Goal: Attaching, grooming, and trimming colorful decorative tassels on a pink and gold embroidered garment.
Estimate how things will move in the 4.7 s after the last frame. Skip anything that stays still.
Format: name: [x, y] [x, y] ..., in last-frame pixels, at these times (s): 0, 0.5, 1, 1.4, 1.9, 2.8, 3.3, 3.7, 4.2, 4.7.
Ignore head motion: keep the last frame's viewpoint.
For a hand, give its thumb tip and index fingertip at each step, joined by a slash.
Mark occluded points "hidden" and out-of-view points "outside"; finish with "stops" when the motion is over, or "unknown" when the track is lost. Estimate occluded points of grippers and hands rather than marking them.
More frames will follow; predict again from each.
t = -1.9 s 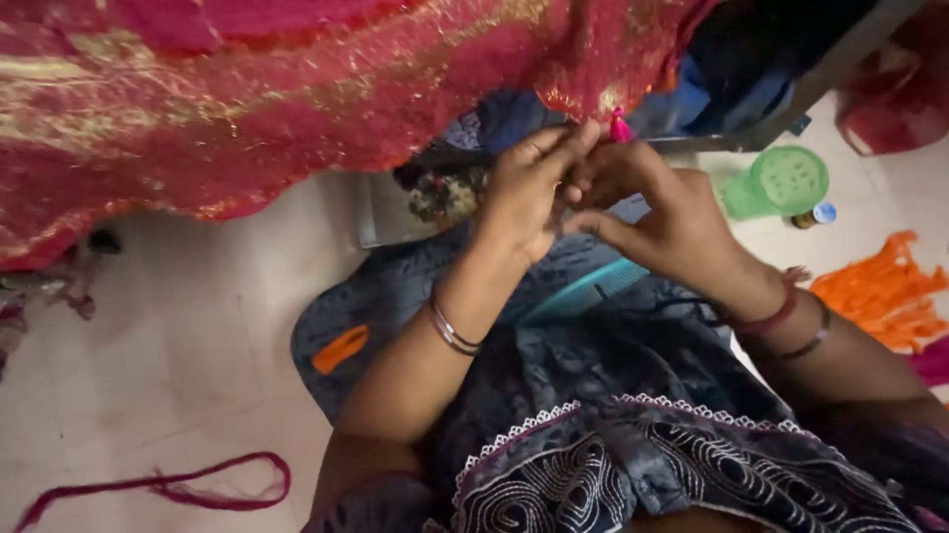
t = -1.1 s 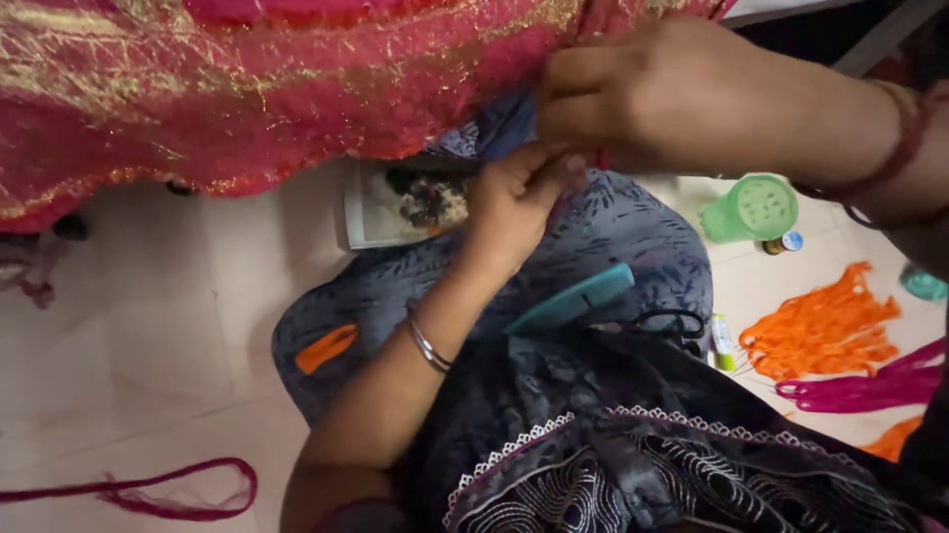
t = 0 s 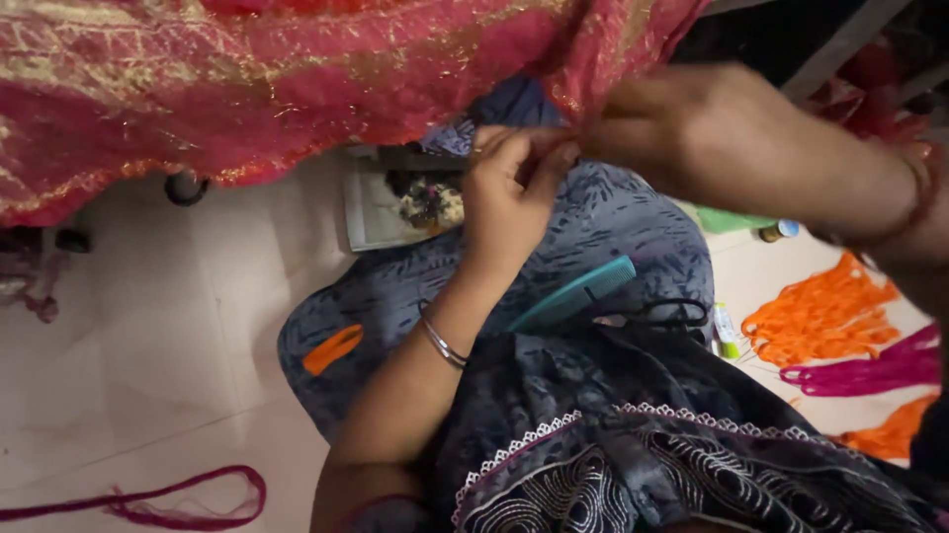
pink and gold embroidered garment: [319, 74] [301, 77] [310, 79] [312, 74] [333, 66] [325, 65] [328, 59] [326, 58] [318, 49] [308, 62]
magenta thread bundle with needle: [582, 144] [569, 144] [571, 142] [573, 140] [576, 155] [560, 174] [560, 178] [562, 185] [564, 195] [566, 184]
left hand: [572, 146]/[566, 135] [568, 142]/[566, 135] [563, 149]/[556, 149] [576, 142]/[567, 131] [586, 168]/[566, 172] [556, 133]/[561, 145] [555, 140]/[546, 143] [586, 168]/[580, 161] [575, 166]/[573, 161] [570, 158]/[566, 153]
right hand: [620, 160]/[598, 147] [602, 120]/[588, 103] [600, 149]/[553, 126] [593, 102]/[577, 72] [599, 128]/[594, 135] [587, 137]/[591, 135] [586, 142]/[592, 141] [591, 144]/[606, 136] [613, 146]/[605, 126] [594, 151]/[592, 132]

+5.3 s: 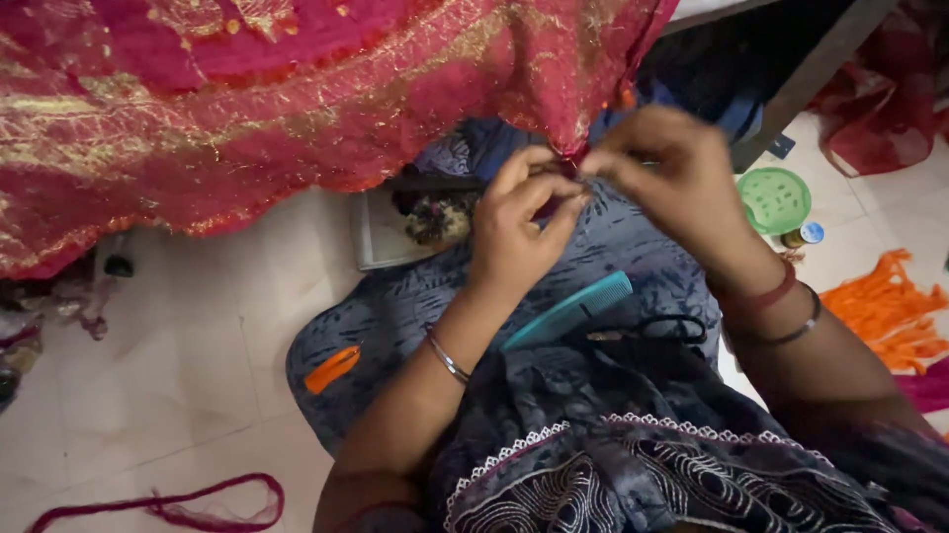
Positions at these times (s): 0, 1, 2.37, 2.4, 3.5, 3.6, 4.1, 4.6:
left hand: [583, 197]/[575, 189] [559, 160]/[546, 168] [573, 177]/[563, 166] [575, 177]/[566, 168] [541, 141]/[537, 141] [535, 158]/[528, 162] [555, 173]/[550, 172] [541, 135]/[529, 132]
right hand: [591, 164]/[599, 155] [629, 184]/[592, 164] [592, 162]/[583, 148] [596, 162]/[588, 150] [609, 145]/[629, 155] [611, 154]/[624, 154] [649, 313]/[644, 294] [695, 400]/[655, 366]

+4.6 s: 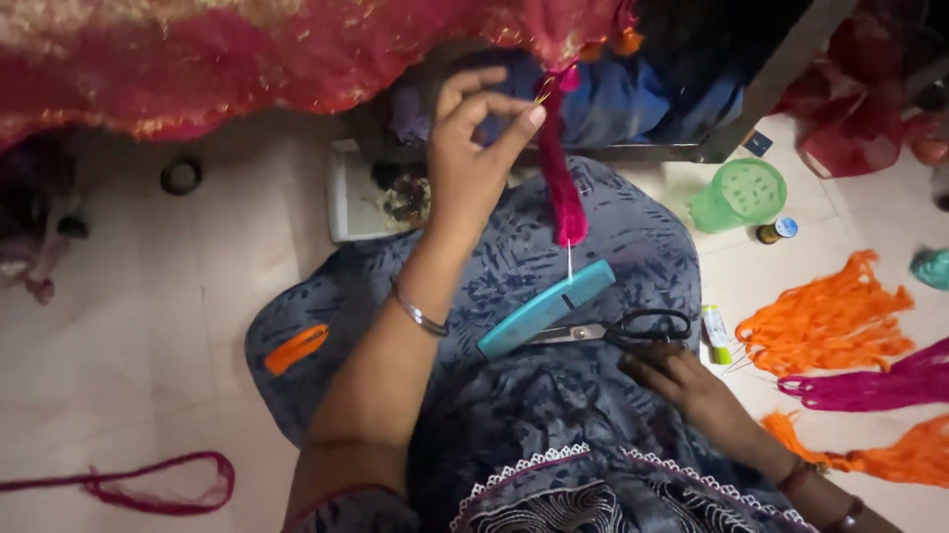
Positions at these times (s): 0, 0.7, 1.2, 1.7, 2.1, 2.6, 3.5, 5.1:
magenta thread bundle with needle: [560, 181] [560, 181] [560, 181] [560, 181] [544, 183] [540, 189] [498, 218] [658, 255]
black-handled scissors: [611, 332] [639, 326] [646, 219] [651, 186] [735, 158] [659, 108] [614, 365] [614, 365]
left hand: [538, 113]/[526, 110] [548, 100]/[539, 110] [504, 99]/[494, 106] [502, 98]/[500, 95] [538, 83]/[544, 90] [528, 116]/[544, 119] [427, 193]/[446, 191] [629, 287]/[624, 226]
right hand: [665, 394]/[629, 359] [686, 341]/[670, 318] [690, 296]/[696, 287] [680, 259]/[697, 245] [745, 231]/[761, 183] [711, 171]/[720, 112] [647, 326]/[609, 315] [640, 248]/[635, 240]

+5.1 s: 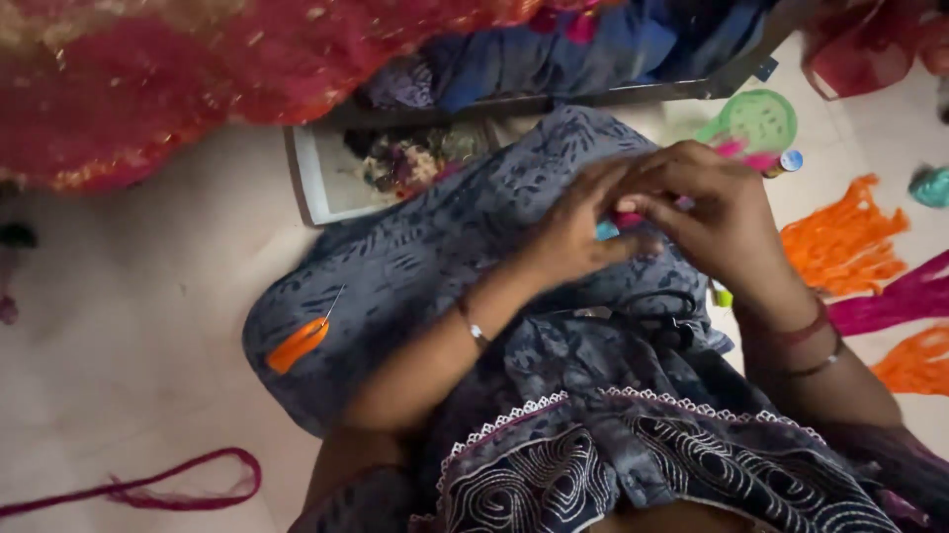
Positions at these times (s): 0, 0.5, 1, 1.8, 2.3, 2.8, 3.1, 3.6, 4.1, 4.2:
pink and gold embroidered garment: [208, 62] [208, 62] [208, 62] [208, 62] [296, 18] [288, 13] [288, 11] outside outside outside
magenta thread bundle with needle: [675, 200] hidden hidden [858, 142] [599, 91] [617, 165] [622, 163] [583, 182] [609, 147] [606, 148]
left hand: [643, 236]/[636, 170] [535, 201]/[534, 210] [492, 102]/[495, 111] [553, 177]/[550, 158] [556, 97]/[564, 84] [561, 118]/[562, 101] [571, 119]/[570, 93] [584, 105]/[587, 134] [594, 89]/[613, 100] [591, 88]/[610, 100]

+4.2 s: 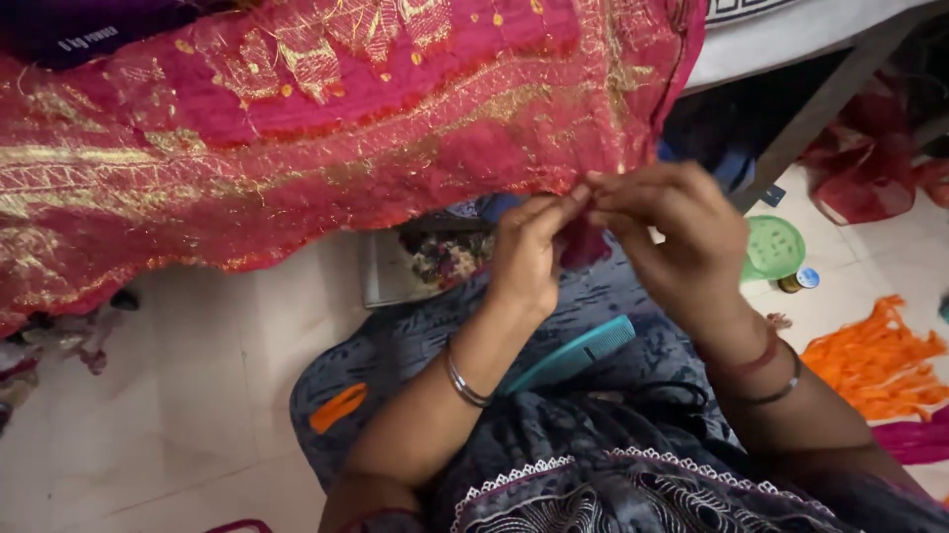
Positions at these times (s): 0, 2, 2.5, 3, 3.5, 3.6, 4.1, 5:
pink and gold embroidered garment: [341, 136] [340, 140] [325, 127] [330, 122] [339, 116] stops
magenta thread bundle with needle: [584, 240] [656, 273] [561, 228] [566, 252] [573, 255] [576, 253] [585, 238] [578, 252]
left hand: [575, 192]/[591, 202] [563, 199]/[569, 183] [557, 199]/[573, 199] [547, 184]/[552, 183] [570, 210]/[562, 208] [564, 189]/[559, 187] [571, 166]/[575, 184] [554, 203]/[562, 189]
right hand: [610, 207]/[615, 198] [756, 351]/[745, 361] [588, 208]/[569, 208] [570, 196]/[561, 205] [588, 172]/[571, 170] [581, 191]/[565, 195] [592, 244]/[579, 259] [590, 281]/[580, 304]

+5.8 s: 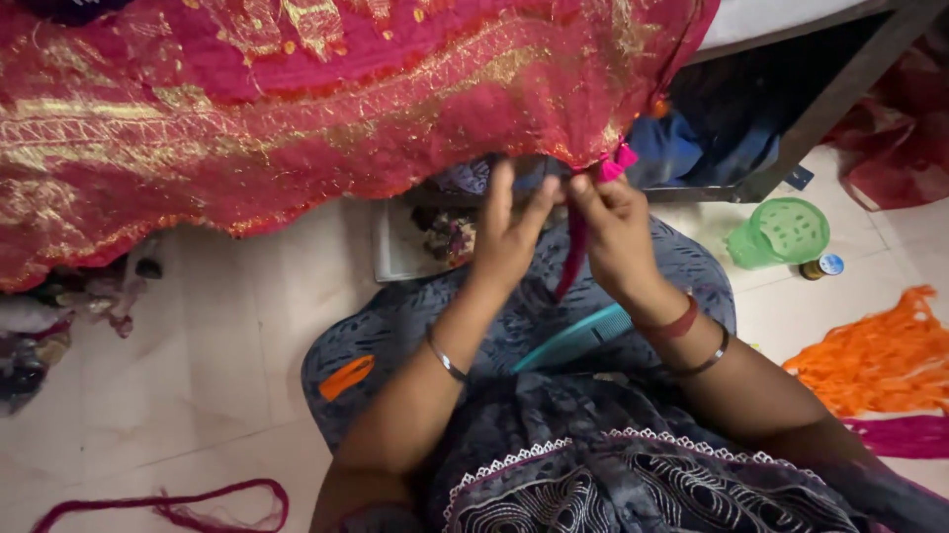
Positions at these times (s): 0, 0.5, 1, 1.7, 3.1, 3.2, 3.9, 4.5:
pink and gold embroidered garment: [341, 104] [343, 107] [339, 112] [342, 126] [341, 109] [336, 110] [344, 126] [343, 126]
magenta thread bundle with needle: [574, 249] [556, 238] [549, 240] [555, 257] [563, 248] [562, 251] [552, 252] [556, 244]
teal comb: [575, 338] [565, 335] [559, 355] [608, 214] [629, 184] [628, 193] [604, 186] [603, 184]
left hand: [553, 181]/[549, 165] [565, 164]/[566, 160] [558, 159]/[560, 153] [560, 160]/[562, 173] [567, 174]/[566, 190] [566, 173]/[568, 187] [555, 166]/[563, 180] [550, 164]/[558, 175]
right hand: [574, 181]/[563, 196] [592, 351]/[581, 337] [601, 340]/[583, 331] [674, 200]/[641, 180] [686, 180]/[645, 169] [686, 192]/[643, 181] [664, 185]/[625, 185] [658, 187]/[615, 173]

